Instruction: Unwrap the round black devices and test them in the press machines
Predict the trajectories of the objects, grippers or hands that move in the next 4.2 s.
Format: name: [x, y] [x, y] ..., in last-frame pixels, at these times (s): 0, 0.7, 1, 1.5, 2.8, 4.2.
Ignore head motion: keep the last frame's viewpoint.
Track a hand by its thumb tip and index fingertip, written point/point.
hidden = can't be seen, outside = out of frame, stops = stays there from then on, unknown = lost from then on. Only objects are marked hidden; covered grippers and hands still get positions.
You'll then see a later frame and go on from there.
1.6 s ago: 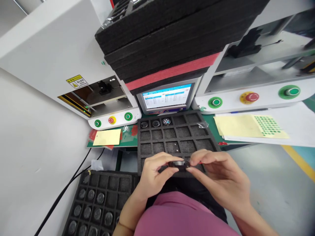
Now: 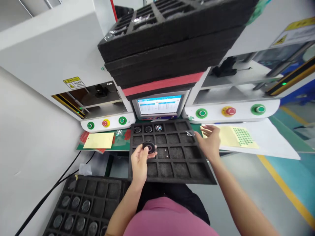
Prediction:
round black device: [149, 147] [158, 154] [158, 156] [160, 158] [169, 133] [169, 130]
clear protective film: [190, 134] [169, 156] [161, 158] [161, 159] hidden [169, 130]
left hand: [149, 145]/[150, 146] [153, 149]/[163, 154] [154, 154]/[165, 155] [164, 159]/[166, 157] [171, 135]/[169, 134] [168, 148]/[173, 149]
right hand: [193, 131]/[203, 129] [171, 156]/[177, 145] [163, 157]/[171, 145] [165, 155]/[175, 143] [201, 151]/[205, 146] [192, 157]/[203, 154]

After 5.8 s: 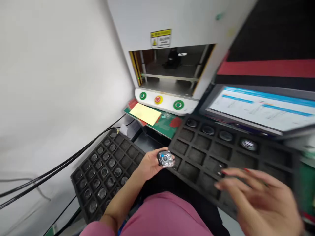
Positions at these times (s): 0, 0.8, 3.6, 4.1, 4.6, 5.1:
round black device: [166, 159] [214, 185] [197, 146] stops
round black device: [113, 147] [113, 147] [111, 147] [168, 156] [228, 180] [223, 174]
clear film with blue sticker: [166, 159] [220, 189] hidden [307, 188] stops
clear film with blue sticker: hidden hidden hidden [171, 156] [223, 179] [219, 173]
left hand: [158, 161]/[168, 151] [210, 190]/[215, 174] [114, 143]/[112, 143] [161, 151]/[174, 152] [221, 183]/[222, 169] [210, 166]/[218, 162]
right hand: [220, 180]/[246, 175] [231, 185]/[260, 180] unknown

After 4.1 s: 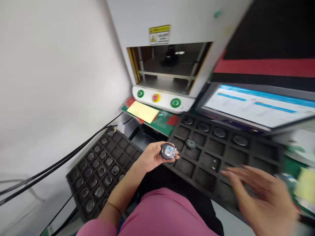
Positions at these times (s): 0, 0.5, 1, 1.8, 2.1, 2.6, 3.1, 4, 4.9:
round black device: [168, 151] [235, 174] [228, 167] [226, 166] [225, 166] [221, 165] [219, 165] [224, 163] [238, 174]
clear film with blue sticker: [169, 151] [221, 172] [217, 166] [216, 168] [215, 167] [214, 167] [215, 169] [217, 169] [225, 176]
left hand: [160, 147]/[173, 148] [219, 175]/[219, 162] [209, 160]/[216, 156] [212, 163]/[220, 156] [218, 170]/[216, 154] [216, 170]/[214, 154] [214, 170]/[215, 155] [219, 165]/[215, 162] [228, 182]/[240, 173]

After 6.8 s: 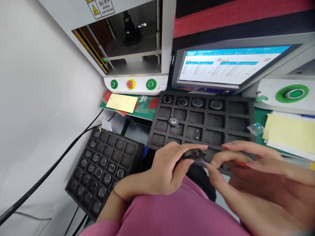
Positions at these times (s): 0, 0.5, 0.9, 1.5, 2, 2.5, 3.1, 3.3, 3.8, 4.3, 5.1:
round black device: [193, 155] [186, 150] [182, 149] [186, 154] [202, 152] [200, 145] [206, 150] [211, 154] [212, 173] [222, 189] [221, 176]
clear film with blue sticker: [199, 161] [195, 157] [187, 150] [192, 157] [188, 151] [243, 141] [242, 150] [249, 150] stops
left hand: [192, 161]/[208, 149] [187, 156]/[191, 149] [181, 148]/[189, 142] [192, 159]/[195, 148] [206, 160]/[205, 147] [200, 149]/[201, 142] [225, 156]/[206, 148] [217, 149]/[223, 147] [220, 203]/[220, 153] [229, 231]/[234, 170] [224, 205]/[229, 155]

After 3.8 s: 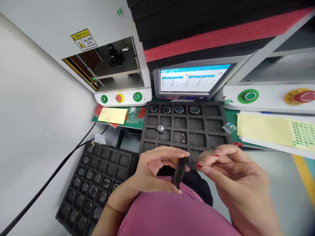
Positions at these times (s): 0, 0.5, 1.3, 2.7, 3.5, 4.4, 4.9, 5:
round black device: [179, 172] [189, 185] [188, 175] [191, 175] [191, 154] [163, 154] [164, 151] [167, 152]
left hand: [186, 198]/[184, 155] [195, 222]/[196, 168] [194, 200]/[190, 156] [197, 195]/[199, 161] [187, 160]/[203, 156] [160, 157]/[169, 159] [163, 147]/[172, 154] [166, 148]/[174, 158]
right hand: [199, 164]/[212, 160] [204, 166]/[228, 164] [209, 171]/[233, 171] [196, 182]/[208, 162] [211, 157]/[212, 139] [156, 148]/[168, 147] [171, 154]/[180, 140] [171, 160]/[186, 145]

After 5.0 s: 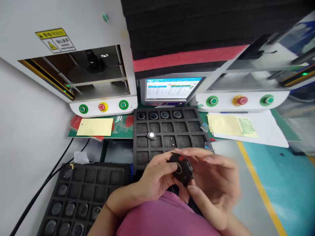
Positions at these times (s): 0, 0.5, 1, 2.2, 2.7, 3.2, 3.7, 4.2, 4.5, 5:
round black device: [152, 135] [152, 135] [152, 135] [156, 137] [192, 167] [207, 189] [220, 191] [209, 182] [220, 189] [223, 191]
round black device: [181, 168] [232, 190] [302, 216] [179, 136] [188, 137] stops
left hand: [181, 165]/[187, 172] [240, 174]/[232, 177] [310, 194]/[280, 193] [160, 138]/[159, 136] [202, 184]/[196, 156] [226, 207]/[195, 148] [245, 232]/[234, 175] [228, 206]/[218, 164] [236, 217]/[231, 174] [235, 216]/[233, 177]
right hand: [191, 178]/[209, 162] [221, 203]/[286, 190] [278, 232]/outside [178, 135]/[182, 128] [206, 167]/[197, 148] [222, 187]/[227, 160] [240, 189]/[223, 153] [241, 178]/[240, 182] [242, 200]/[247, 209] [241, 199]/[244, 208]

